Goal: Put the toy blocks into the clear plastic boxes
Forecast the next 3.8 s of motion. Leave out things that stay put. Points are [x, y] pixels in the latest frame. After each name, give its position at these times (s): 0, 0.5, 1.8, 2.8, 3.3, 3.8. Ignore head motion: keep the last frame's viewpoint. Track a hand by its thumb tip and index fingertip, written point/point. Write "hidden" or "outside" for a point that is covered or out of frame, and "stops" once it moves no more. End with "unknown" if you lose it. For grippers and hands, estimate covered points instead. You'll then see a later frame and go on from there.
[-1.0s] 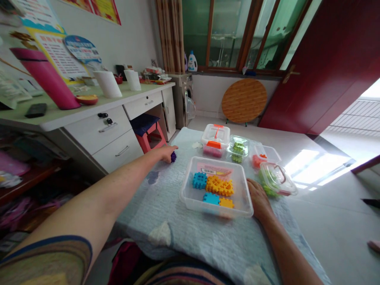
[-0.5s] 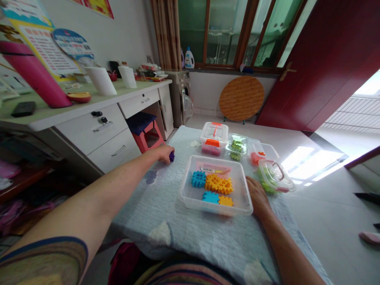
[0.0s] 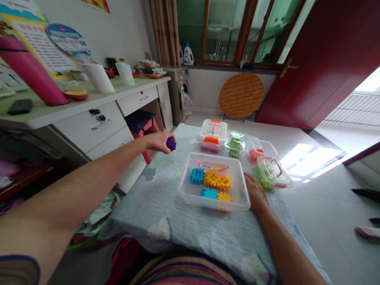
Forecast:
purple toy blocks: [171, 144] [204, 183] [198, 190] stops
left hand: [168, 152]/[174, 144] [197, 192]/[209, 180] [200, 183]/[203, 188] [202, 197]/[206, 196] [183, 179]/[187, 164] [174, 169]/[182, 166]

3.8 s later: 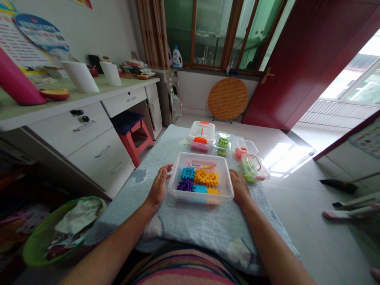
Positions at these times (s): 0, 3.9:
left hand: [165, 168]/[173, 166] [188, 222]/[190, 224]
right hand: [229, 179]/[225, 173] [285, 230]/[298, 199]

